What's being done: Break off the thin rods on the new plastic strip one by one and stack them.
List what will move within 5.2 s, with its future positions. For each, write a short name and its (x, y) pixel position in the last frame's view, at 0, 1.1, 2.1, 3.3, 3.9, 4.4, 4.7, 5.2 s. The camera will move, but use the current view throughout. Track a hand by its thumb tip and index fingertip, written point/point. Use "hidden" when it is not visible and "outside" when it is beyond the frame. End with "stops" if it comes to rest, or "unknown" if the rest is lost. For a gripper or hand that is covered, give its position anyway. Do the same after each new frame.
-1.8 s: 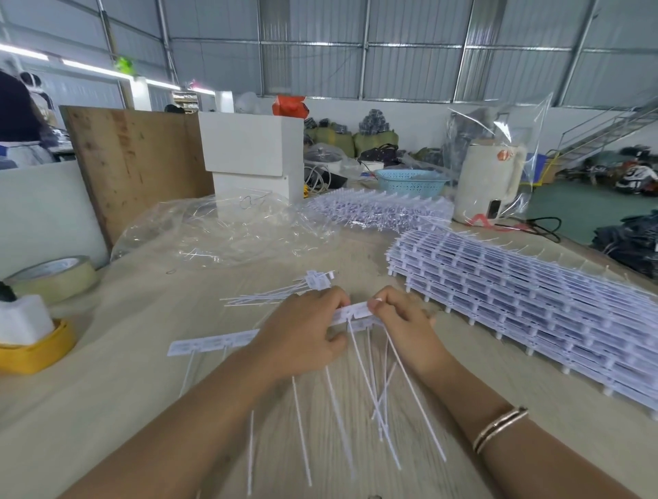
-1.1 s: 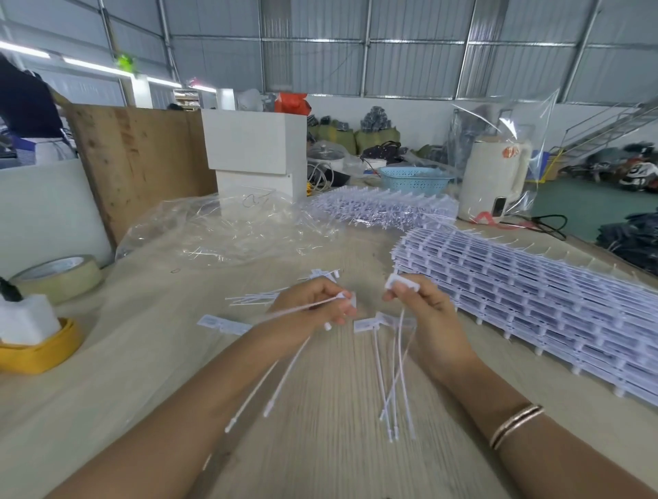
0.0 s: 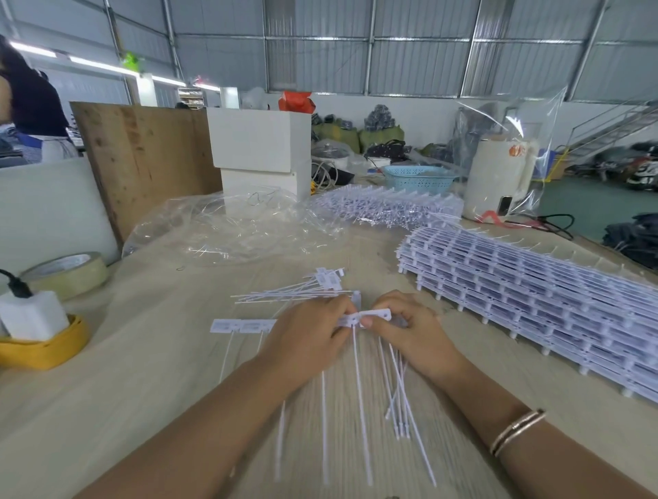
white plastic strip of thin rods: (293, 325) (274, 323) (340, 316) (329, 318) (346, 319) (342, 316) (334, 319) (332, 317)
left hand: (352, 320)/(354, 306) (346, 311)/(347, 272) (353, 314)/(362, 303) (358, 318)/(349, 293) (352, 321)/(351, 310) (355, 317)/(363, 312) (346, 295)/(354, 300) (347, 319)/(349, 292)
right hand: (357, 316)/(361, 318) (399, 295)/(393, 283) (362, 309)/(363, 310) (360, 306)/(353, 302) (366, 305)/(368, 317) (362, 307)/(358, 307) (381, 293)/(372, 289) (385, 295)/(386, 282)

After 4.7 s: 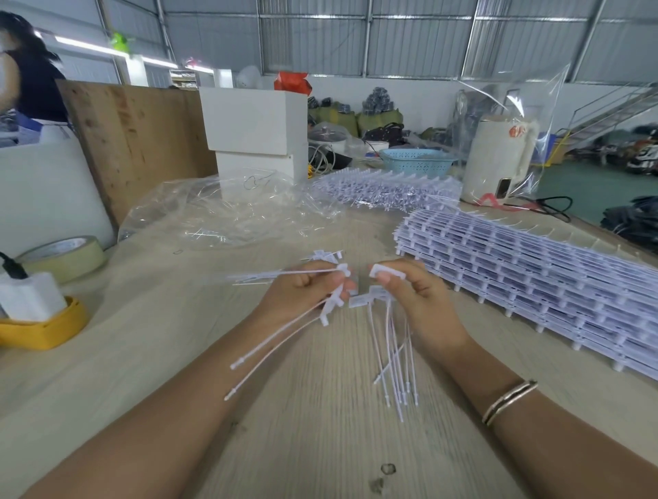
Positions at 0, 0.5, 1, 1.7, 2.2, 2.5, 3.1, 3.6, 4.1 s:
white plastic strip of thin rods: (331, 298) (329, 297) (349, 293) (351, 292) (335, 293) (351, 300) (358, 291) (349, 290) hidden
bunch of loose white plastic rods: (391, 345) (391, 345) (391, 345) (391, 345) (391, 345) (391, 345) (391, 345) (391, 345) (382, 331)
left hand: (343, 275)/(350, 279) (344, 299)/(346, 272) (336, 307)/(350, 277) (351, 294)/(359, 296) (340, 298)/(343, 282) (364, 308)/(362, 283) (351, 296)/(360, 292) (341, 295)/(351, 269) (378, 302)/(335, 335)
right hand: (378, 272)/(368, 268) (382, 275)/(383, 262) (377, 279)/(376, 292) (362, 285)/(359, 285) (376, 274)/(384, 255) (358, 290)/(357, 308) (358, 288)/(359, 295) (390, 269)/(388, 267) (403, 300)/(412, 331)

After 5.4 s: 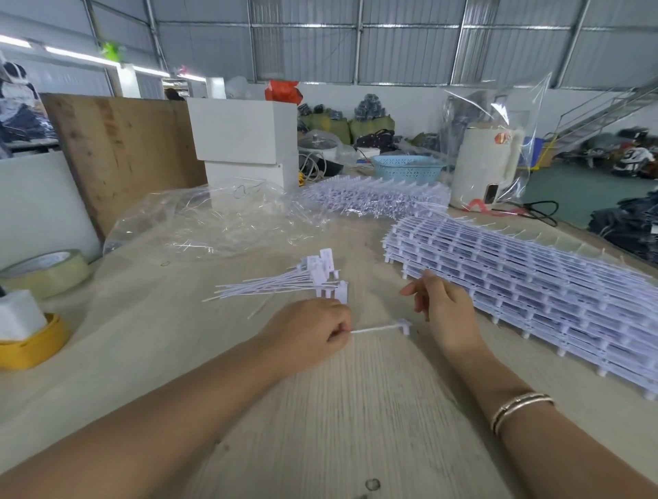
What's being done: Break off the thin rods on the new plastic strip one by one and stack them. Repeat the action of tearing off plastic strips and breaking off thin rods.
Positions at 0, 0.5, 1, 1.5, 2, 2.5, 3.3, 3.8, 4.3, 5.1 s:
white plastic strip of thin rods: hidden hidden hidden (483, 299) (477, 310) (471, 302) (437, 314) (281, 295) (285, 313) (232, 345)
left hand: (348, 324)/(346, 324) (270, 283)/(284, 273) (391, 302)/(400, 305) (445, 284)/(453, 284) (430, 280)/(441, 275) (442, 281)/(441, 277) (411, 292)/(390, 274) (330, 224)/(342, 234) (324, 294)/(324, 309) (359, 315)/(336, 338)
right hand: (430, 269)/(403, 294) (428, 269)/(401, 295) (447, 276)/(444, 272) (461, 290)/(459, 290) (447, 285)/(451, 280) (466, 282)/(463, 299) (493, 300)/(476, 294) (494, 251)/(471, 272) (391, 284)/(378, 286) (363, 329)/(368, 343)

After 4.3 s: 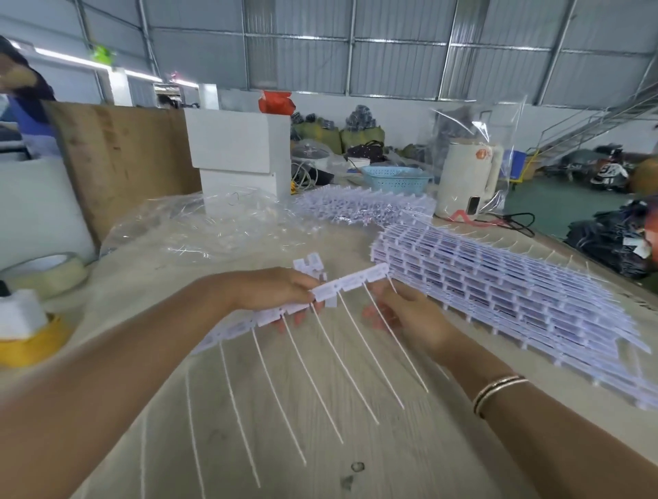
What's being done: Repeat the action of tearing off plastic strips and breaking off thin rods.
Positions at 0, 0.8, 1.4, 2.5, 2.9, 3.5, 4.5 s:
white plastic strip of thin rods: (278, 314) (228, 343) (224, 344) (224, 336) (230, 340) (207, 340) (241, 326)
left hand: (315, 296)/(314, 310) (347, 316)/(325, 338) (336, 294)/(335, 318) (328, 301)/(322, 317) (323, 295)/(320, 323) (316, 293)/(310, 306) (320, 291)/(317, 322)
right hand: (376, 288)/(365, 290) (350, 329)/(355, 342) (348, 309)/(345, 322) (341, 312)/(341, 323) (339, 307)/(334, 312) (359, 302)/(354, 310) (335, 307)/(333, 307)

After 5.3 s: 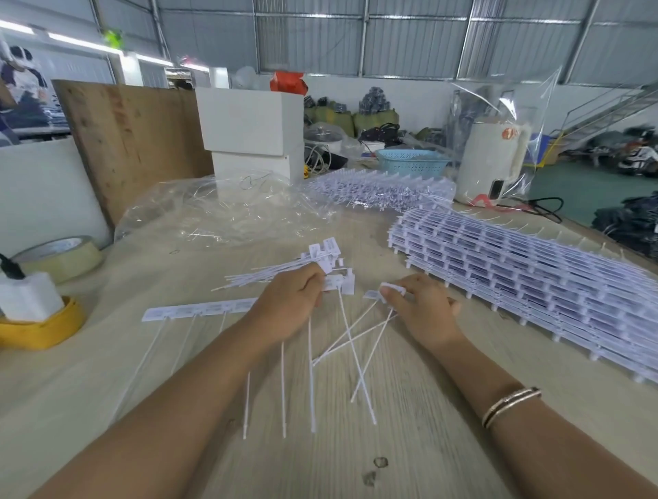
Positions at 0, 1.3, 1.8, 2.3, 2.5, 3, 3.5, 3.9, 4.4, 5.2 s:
white plastic strip of thin rods: (247, 306) (292, 309) (315, 309) (267, 308) (282, 310) (302, 306) (327, 303) (335, 297) (293, 308) (334, 297)
left hand: (317, 273)/(323, 294) (345, 269)/(352, 297) (355, 272)/(373, 286) (331, 287)/(347, 294) (350, 296)/(362, 279) (343, 281)/(337, 309) (351, 266)/(355, 299) (347, 261)/(365, 285) (331, 292)/(353, 279) (343, 273)/(338, 304)
right hand: (384, 285)/(381, 298) (363, 284)/(357, 285) (373, 281)/(360, 286) (381, 289)/(381, 282) (361, 285)/(351, 293) (349, 296)/(349, 296) (365, 281)/(357, 280) (387, 272)/(377, 268) (383, 280)/(387, 268) (354, 291)/(350, 298)

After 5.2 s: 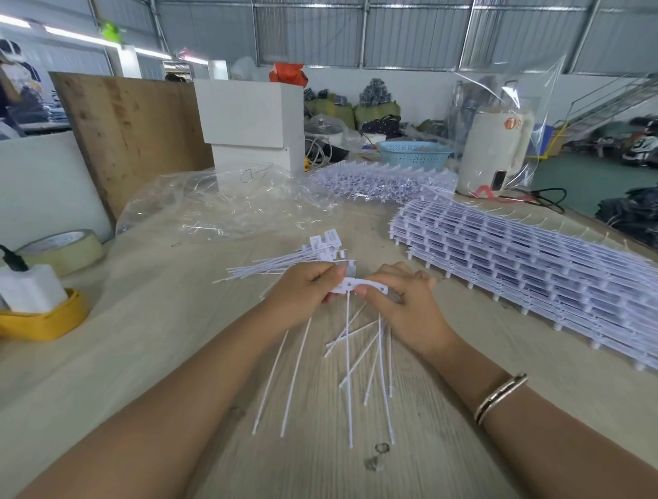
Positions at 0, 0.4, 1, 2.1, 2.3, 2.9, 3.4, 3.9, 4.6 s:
white plastic strip of thin rods: (334, 288) (299, 273) (341, 289) (340, 287) (350, 295) (351, 283) (333, 284) (356, 295) (355, 279)
left hand: (343, 264)/(338, 296) (315, 251)/(317, 281) (344, 276)/(339, 291) (326, 285)/(349, 259) (351, 297)/(369, 268) (345, 272)/(354, 283) (326, 284)/(343, 293) (354, 293)/(356, 273) (346, 269)/(354, 280)
right hand: (354, 282)/(350, 289) (380, 264)/(376, 271) (361, 279)/(365, 286) (370, 270)/(369, 267) (351, 288)/(359, 299) (359, 276)/(356, 275) (383, 268)/(377, 272) (352, 290)/(355, 296) (361, 276)/(354, 281)

